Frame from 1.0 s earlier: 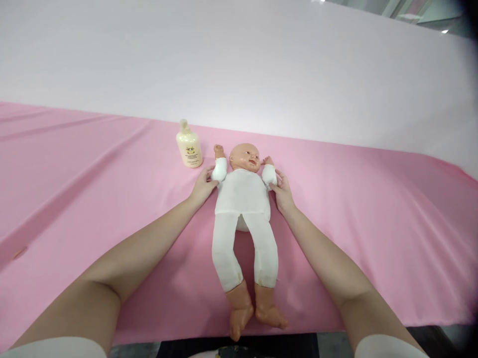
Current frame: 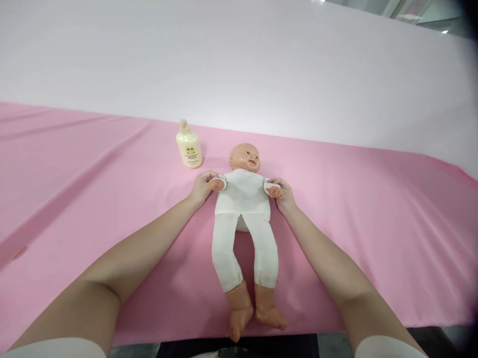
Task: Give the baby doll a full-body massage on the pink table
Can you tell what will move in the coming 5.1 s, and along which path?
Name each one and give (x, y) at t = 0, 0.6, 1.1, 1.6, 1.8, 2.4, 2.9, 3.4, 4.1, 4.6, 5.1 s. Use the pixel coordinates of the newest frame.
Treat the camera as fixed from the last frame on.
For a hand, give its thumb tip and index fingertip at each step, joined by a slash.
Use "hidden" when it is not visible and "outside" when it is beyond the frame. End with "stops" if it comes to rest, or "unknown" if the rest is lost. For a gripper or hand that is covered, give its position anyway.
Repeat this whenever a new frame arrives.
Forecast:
left hand: (222, 183)/(217, 181) (220, 178)/(213, 166) (220, 176)/(220, 168) (223, 180)/(221, 167) (221, 180)/(220, 167) (219, 182)/(218, 179) (223, 179)/(217, 169) (222, 174)/(216, 170) (222, 184)/(220, 176) (222, 181)/(219, 178) (223, 179)/(219, 173)
right hand: (271, 184)/(274, 185) (272, 182)/(277, 175) (270, 179)/(267, 177) (269, 181)/(267, 177) (269, 183)/(270, 176) (270, 185)/(275, 186) (273, 180)/(273, 177) (274, 175)/(271, 183) (270, 185)/(273, 185) (269, 183)/(271, 184) (272, 181)/(274, 176)

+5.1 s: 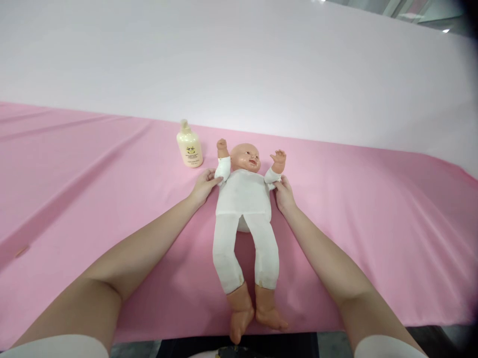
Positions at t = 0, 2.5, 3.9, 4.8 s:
right hand: (272, 181)/(275, 176) (280, 180)/(282, 175) (279, 234)/(260, 227) (287, 244)/(256, 235)

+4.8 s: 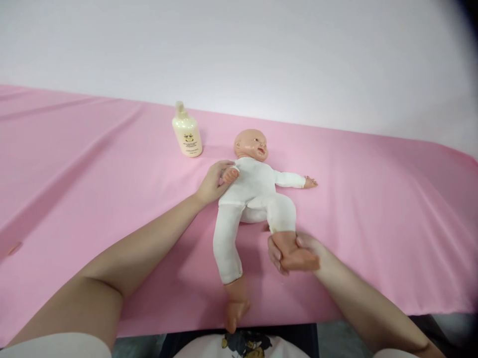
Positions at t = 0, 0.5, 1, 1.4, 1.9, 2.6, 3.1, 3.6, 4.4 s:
left hand: (233, 179)/(232, 167) (235, 181)/(239, 173) (222, 168)/(212, 158) (229, 172)/(229, 162) (231, 180)/(243, 174) (217, 161)/(214, 155) (217, 161)/(207, 154) (225, 167)/(219, 153) (231, 179)/(238, 165)
right hand: (296, 240)/(262, 228) (282, 219)/(261, 220) (287, 293)/(266, 288) (300, 257)/(273, 257) (280, 209)/(270, 222) (305, 252)/(272, 256) unknown

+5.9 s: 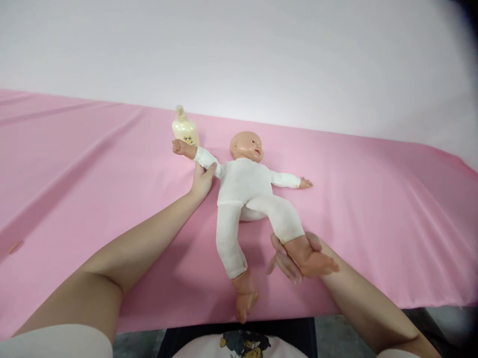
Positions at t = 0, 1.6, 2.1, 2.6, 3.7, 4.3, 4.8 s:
left hand: (216, 163)/(210, 156) (222, 165)/(218, 157) (213, 161)/(204, 151) (222, 166)/(221, 156) (227, 171)/(225, 159) (220, 167)/(211, 155) (225, 169)/(224, 157)
right hand: (326, 251)/(285, 256) (286, 283)/(262, 271) (303, 296)/(270, 280) unknown

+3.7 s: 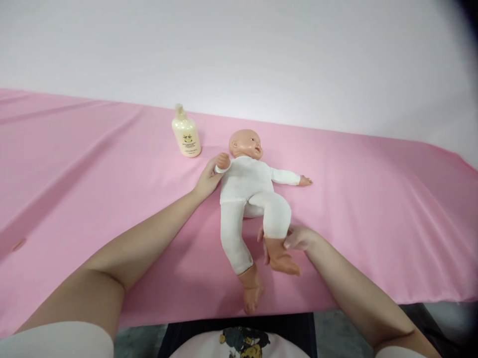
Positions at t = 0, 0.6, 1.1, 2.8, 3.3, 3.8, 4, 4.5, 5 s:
left hand: (227, 170)/(225, 157) (220, 166)/(211, 154) (225, 167)/(224, 156) (219, 164)/(216, 157) (216, 161)/(214, 157) (227, 171)/(228, 161) (227, 175)/(237, 167) (226, 176)/(237, 167) (222, 166)/(221, 159)
right hand: (286, 250)/(259, 243) (293, 290)/(267, 275) (299, 227)/(271, 238) (283, 269)/(267, 263) (304, 286)/(271, 272) unknown

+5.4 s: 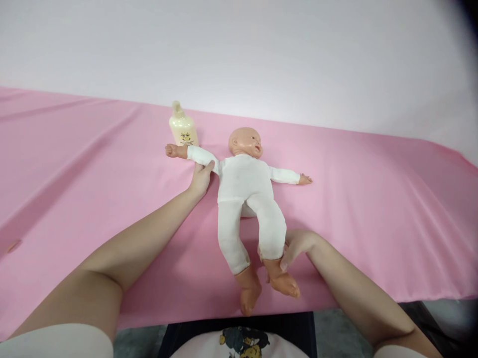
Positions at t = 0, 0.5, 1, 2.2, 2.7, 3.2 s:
left hand: (215, 160)/(212, 155) (216, 160)/(213, 156) (230, 176)/(232, 161) (219, 163)/(217, 155) (216, 162)/(213, 156) (220, 163)/(219, 158)
right hand: (284, 272)/(263, 262) (313, 267)/(278, 264) (280, 204)/(271, 212) (290, 269)/(266, 259) (287, 290)/(268, 281) (297, 239)/(272, 245)

